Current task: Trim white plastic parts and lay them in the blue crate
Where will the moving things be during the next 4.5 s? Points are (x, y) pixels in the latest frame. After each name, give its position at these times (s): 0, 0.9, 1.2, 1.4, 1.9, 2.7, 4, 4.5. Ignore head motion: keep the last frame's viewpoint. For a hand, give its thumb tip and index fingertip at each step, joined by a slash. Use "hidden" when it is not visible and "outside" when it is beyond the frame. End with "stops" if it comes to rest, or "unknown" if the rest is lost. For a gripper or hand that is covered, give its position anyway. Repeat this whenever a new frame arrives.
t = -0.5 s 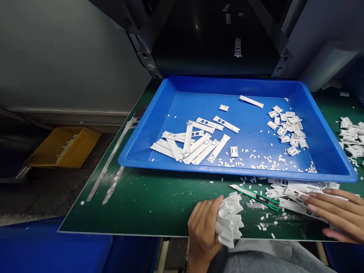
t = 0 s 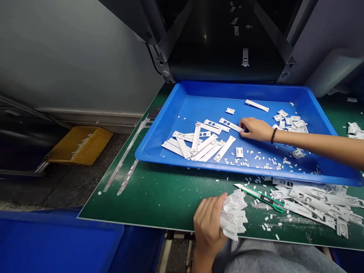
white perforated plastic strip: (231, 125) (216, 122) (223, 122) (236, 126) (337, 197) hidden hidden hidden
white perforated plastic strip: (217, 125) (217, 125) (221, 125) (233, 133) (336, 206) hidden hidden hidden
small white plastic clip: (230, 111) (230, 111) (230, 111) (230, 111) (230, 111) (230, 111) (230, 111) (267, 121)
left hand: (228, 217)/(227, 196) (227, 217)/(227, 196) (225, 214)/(226, 195) (222, 212)/(223, 195) (223, 205)/(229, 190) (228, 204)/(230, 191) (232, 219)/(230, 196) (227, 221)/(228, 197)
right hand: (240, 133)/(241, 128) (222, 129)/(226, 126) (233, 129)/(234, 130) (249, 133)/(248, 133) outside/(351, 194) (351, 207)/(345, 184) (264, 135)/(251, 122) (258, 120)/(263, 120)

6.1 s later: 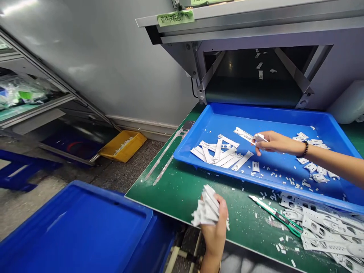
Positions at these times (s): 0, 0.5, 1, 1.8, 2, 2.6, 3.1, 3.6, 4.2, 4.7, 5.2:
bundle of white plastic parts: (207, 208) (225, 187) (229, 194) (242, 209) (242, 208) (275, 254) (229, 227) (231, 222) (229, 218) (237, 219) (241, 185)
white perforated plastic strip: (246, 136) (253, 187) (349, 173) (343, 215) hidden hidden hidden hidden hidden hidden hidden
plain white plastic strip: (259, 139) (276, 196) outside outside (347, 222) (347, 222) (347, 222) (347, 222) (347, 222) (347, 222) hidden
plain white plastic strip: (242, 161) (242, 161) (242, 161) (242, 161) (242, 161) (242, 161) (242, 161) (238, 164) (241, 156) (260, 148) hidden
plain white plastic strip: (231, 161) (231, 161) (231, 161) (231, 161) (231, 161) (231, 161) (231, 161) (231, 161) (232, 158) (250, 170) hidden
left hand: (221, 202)/(220, 200) (244, 182)/(233, 172) (249, 190)/(244, 180) (256, 204)/(256, 202) (257, 204)/(256, 201) unknown
right hand: (254, 145)/(253, 147) (273, 202)/(262, 200) (357, 201)/(343, 196) outside/(363, 213) outside outside/(264, 221) (267, 173)/(258, 173) (241, 164)/(239, 164) (243, 160)/(245, 157) (259, 159)/(266, 163) (262, 181)/(247, 184)

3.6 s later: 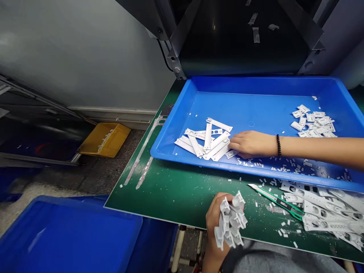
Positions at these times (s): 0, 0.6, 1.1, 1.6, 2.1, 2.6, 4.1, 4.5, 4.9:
bundle of white plastic parts: (230, 221) (228, 217) (238, 234) (240, 188) (232, 197) (216, 215) (222, 222) (219, 224) (223, 225)
green utility knife: (277, 201) (277, 201) (277, 201) (277, 201) (273, 197) (268, 194) outside (349, 235) (356, 245)
plain white plastic strip: (233, 152) (236, 142) (263, 138) hidden hidden hidden hidden hidden hidden
plain white plastic strip: (222, 151) (226, 146) (252, 170) hidden hidden hidden hidden hidden hidden
left hand: (233, 204)/(234, 205) (234, 204)/(235, 205) (239, 194)/(234, 198) (256, 187)/(244, 168) (247, 194)/(234, 175) (226, 201)/(222, 198) (240, 204)/(230, 217) (236, 203)/(227, 215) (230, 211)/(220, 203)
right hand: (236, 151)/(234, 152) (238, 147)/(240, 142) (262, 155)/(270, 155) (272, 191)/(247, 186) (260, 234)/(232, 164) (276, 201)/(270, 190) outside (341, 236)/(343, 242) (345, 246)/(345, 251)

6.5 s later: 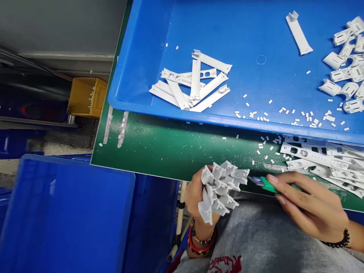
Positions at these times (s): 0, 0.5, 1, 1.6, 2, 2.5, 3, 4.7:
bundle of white plastic parts: (222, 189) (222, 190) (222, 192) (230, 191) (230, 190) (210, 205) (218, 202) (209, 193)
green utility knife: (268, 184) (280, 160) (276, 177) (266, 182) (267, 191) (287, 176) (258, 185) (255, 161)
plain white plastic strip: hidden hidden hidden hidden hidden (240, 165) (207, 139) (207, 139)
right hand: (280, 192)/(268, 177) (285, 179)/(281, 164) (283, 184)/(272, 168) (255, 182)/(261, 184) (256, 187)/(261, 192) (260, 172)/(257, 163) (255, 185)/(240, 175) (257, 166)/(247, 154)

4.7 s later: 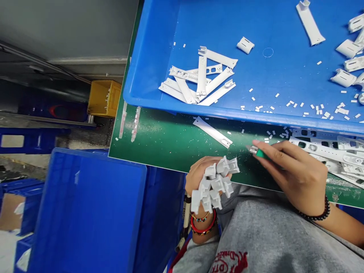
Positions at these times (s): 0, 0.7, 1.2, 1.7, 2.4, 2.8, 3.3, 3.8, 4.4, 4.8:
bundle of white plastic parts: (214, 184) (216, 185) (220, 185) (223, 187) (228, 191) (233, 190) (229, 198) (235, 196) stops
green utility knife: (260, 153) (259, 163) (254, 172) (260, 169) (257, 171) (256, 173) (256, 169) (263, 174) (260, 177) (261, 177)
plain white plastic strip: hidden hidden hidden hidden (236, 166) (238, 166) (237, 174) (242, 172) stops
right hand: (262, 159)/(252, 146) (262, 166)/(248, 162) (247, 173)/(251, 178) (252, 174)/(252, 176) (263, 178)/(245, 166) (261, 179)/(245, 166) (261, 171)/(248, 156) (266, 174)/(256, 178) (251, 178)/(262, 188) (254, 179)/(263, 187)

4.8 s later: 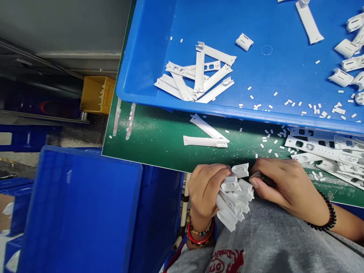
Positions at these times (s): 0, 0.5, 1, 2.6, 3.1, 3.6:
bundle of white plastic parts: (234, 197) (208, 179) (224, 192) hidden hidden (221, 189)
green utility knife: (259, 176) (270, 157) (266, 173) (270, 171) (261, 172) (275, 160)
plain white plastic strip: (240, 171) (197, 136) stops
left hand: (226, 182)/(229, 172) (203, 160)/(201, 144) (235, 174)/(232, 171) unknown
right hand: (252, 178)/(261, 186) (270, 165)/(256, 153) (255, 180)/(250, 173) (266, 180)/(259, 178) (267, 181)/(258, 178) (275, 164)/(262, 159)

